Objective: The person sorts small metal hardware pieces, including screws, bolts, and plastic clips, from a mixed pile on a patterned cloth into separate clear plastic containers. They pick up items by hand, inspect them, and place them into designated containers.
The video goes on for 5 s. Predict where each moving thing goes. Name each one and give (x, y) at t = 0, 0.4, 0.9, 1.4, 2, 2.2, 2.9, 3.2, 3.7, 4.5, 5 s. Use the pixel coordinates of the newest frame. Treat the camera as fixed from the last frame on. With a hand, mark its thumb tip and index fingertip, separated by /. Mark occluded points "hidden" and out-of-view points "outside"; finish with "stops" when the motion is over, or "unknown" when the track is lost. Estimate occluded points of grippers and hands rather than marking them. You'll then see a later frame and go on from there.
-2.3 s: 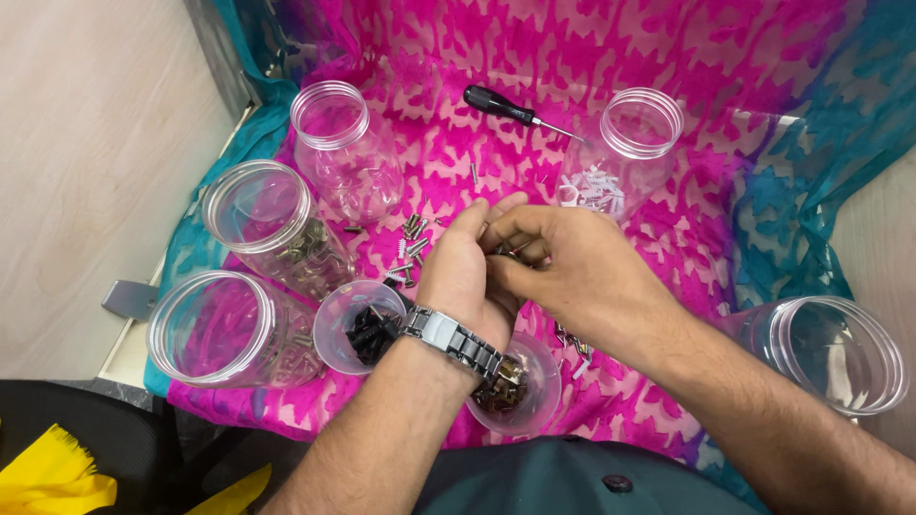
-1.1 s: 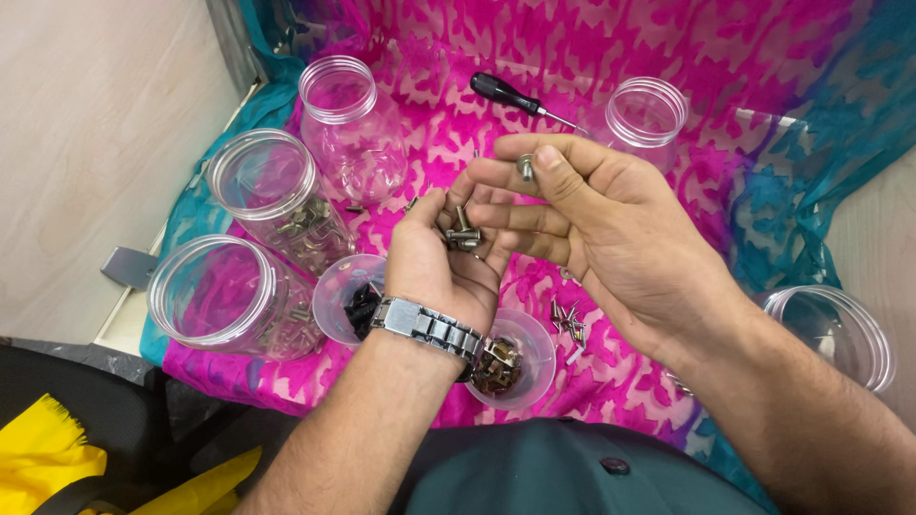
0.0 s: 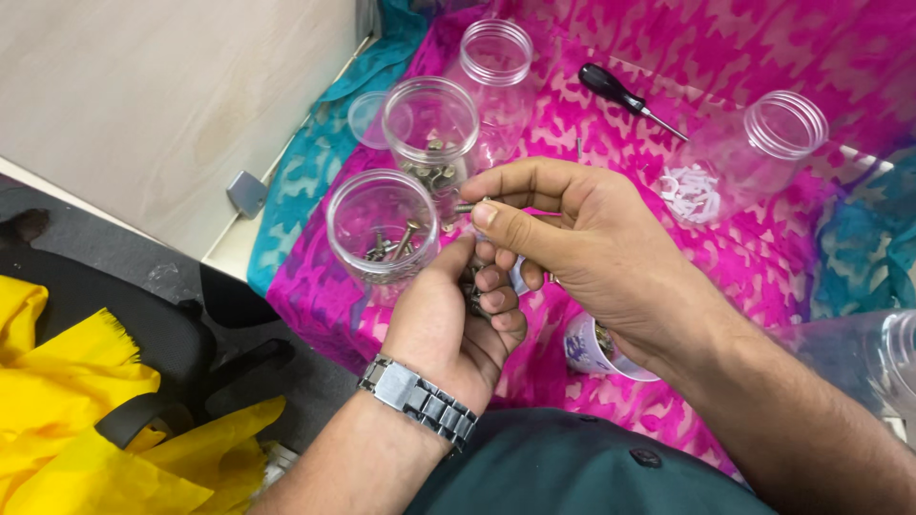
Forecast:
handful of metal bolts: (471, 289) (436, 315) (449, 305) (484, 273) (512, 289) (508, 307) (447, 329) (433, 327) (439, 322) (511, 340) (532, 359)
metal bolt: hidden hidden hidden (502, 284) (569, 242) (552, 247) (450, 243) (374, 245) hidden hidden hidden
thin metal screw: hidden hidden hidden hidden hidden hidden hidden hidden hidden (534, 285) (567, 291)
left hand: (471, 235)/(481, 256) (430, 256)/(446, 271) (431, 255)/(474, 250) (470, 221)/(516, 212) (497, 247)/(520, 224) (481, 253)/(510, 237) (438, 281)/(458, 275) (428, 280)/(448, 279) (440, 265)/(462, 257) (518, 281)/(547, 263) (541, 286)/(555, 286)
right hand: (482, 215)/(464, 198) (404, 205)/(405, 186) (449, 285)/(448, 254) (515, 301)/(501, 261) (588, 245)/(565, 235) (580, 250)/(552, 247) (464, 252)/(450, 234) (391, 238)/(396, 232) (424, 230)/(422, 221) (541, 300)/(525, 268) (571, 306)/(567, 280)

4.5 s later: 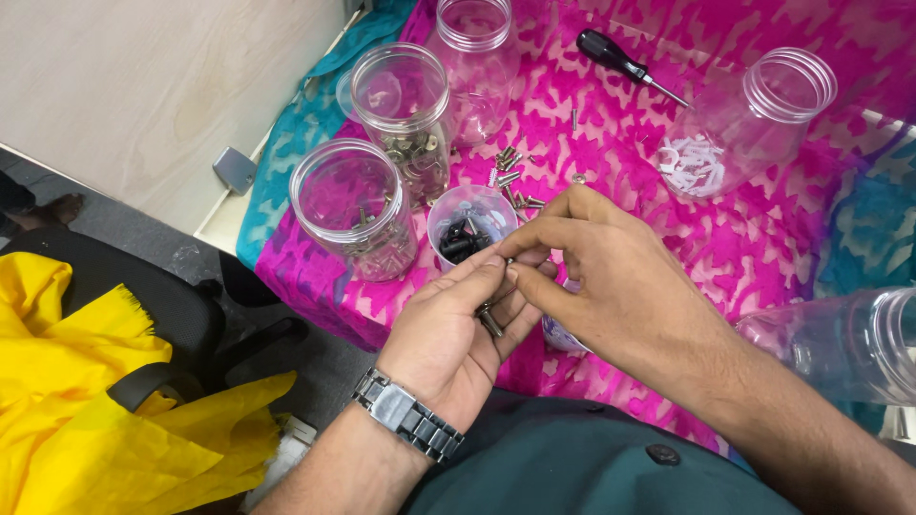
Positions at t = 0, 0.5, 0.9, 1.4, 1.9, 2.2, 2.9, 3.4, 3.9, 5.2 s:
handful of metal bolts: (488, 319) (509, 339) (551, 332) (607, 312) (565, 305) (505, 302) (400, 295) (392, 308) hidden hidden
thin metal screw: (510, 262) (544, 268) (595, 270) (661, 240) (620, 233) (547, 229) (399, 203) (350, 189) hidden hidden
short metal bolt: hidden hidden hidden hidden hidden hidden hidden hidden (417, 229) (565, 194)
thick metal bolt: hidden hidden hidden hidden hidden hidden hidden hidden (423, 266) (494, 294)
left hand: (494, 258)/(527, 239) (519, 263)/(535, 263) (565, 255)/(574, 261) (623, 232)/(631, 242) (581, 226)/(592, 239) (516, 227)/(534, 233) (403, 253)/(430, 246) (396, 265)/(433, 241) (376, 193)/(440, 190) (485, 220)/(508, 204)
right hand: (513, 277)/(500, 244) (543, 283)/(542, 255) (616, 291)/(602, 266) (698, 242)/(659, 255) (655, 226)/(626, 239) (573, 226)/(557, 218) (407, 207)/(408, 190) (366, 198)/(363, 179) (462, 209)/(455, 182) (600, 168)/(575, 193)

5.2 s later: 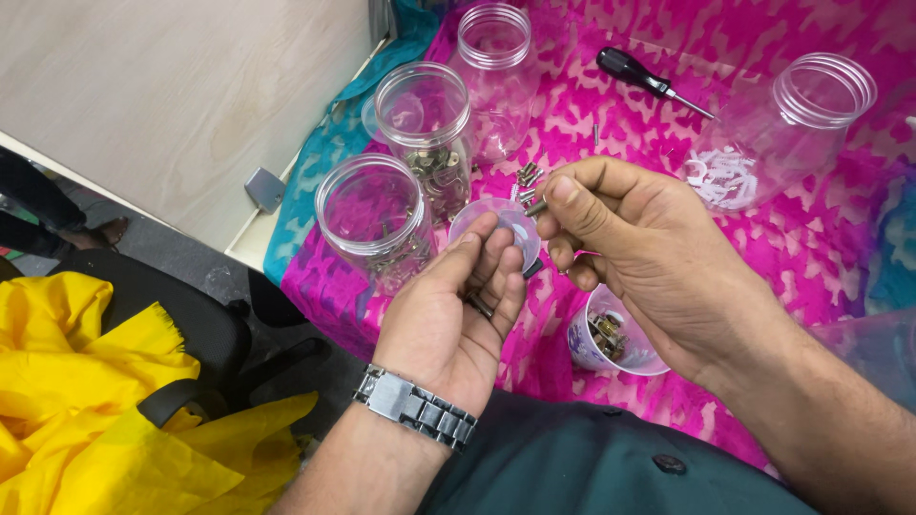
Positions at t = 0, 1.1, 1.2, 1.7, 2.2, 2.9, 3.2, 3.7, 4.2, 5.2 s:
thick metal bolt: (481, 305) (423, 294) (429, 286) (484, 243) (437, 250) (377, 198) (341, 199) hidden hidden hidden
white plastic clip: hidden (402, 267) (407, 258) (467, 210) (414, 222) hidden hidden hidden (586, 224) (860, 149)
left hand: (469, 234)/(492, 219) (405, 237)/(441, 221) (400, 226)/(441, 215) (447, 178)/(509, 157) (392, 195)/(450, 166) (395, 241)/(440, 229) (399, 222)/(435, 239) (414, 185)/(481, 226) (556, 225)/(587, 253) (728, 281)/(731, 247)
right hand: (566, 183)/(546, 207) (427, 179)/(418, 163) (467, 198)/(461, 183) (493, 261)/(497, 225) (451, 254)/(441, 230) (378, 191)/(383, 182) (372, 179)/(375, 169) (427, 228)/(434, 216) (591, 229)/(592, 220) (869, 155)/(856, 142)

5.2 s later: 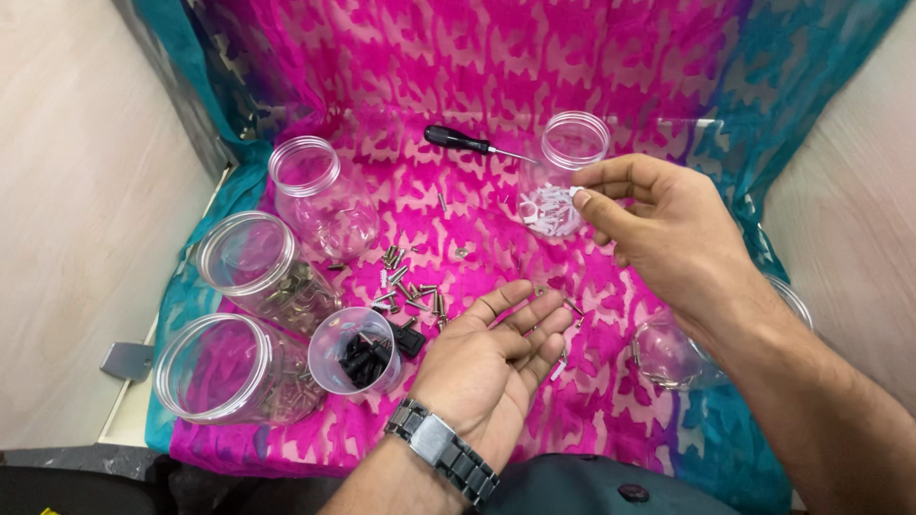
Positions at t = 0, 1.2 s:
left hand: (526, 327)/(526, 290) (468, 281)/(484, 251)
right hand: (579, 197)/(573, 185) (488, 310)/(484, 284)

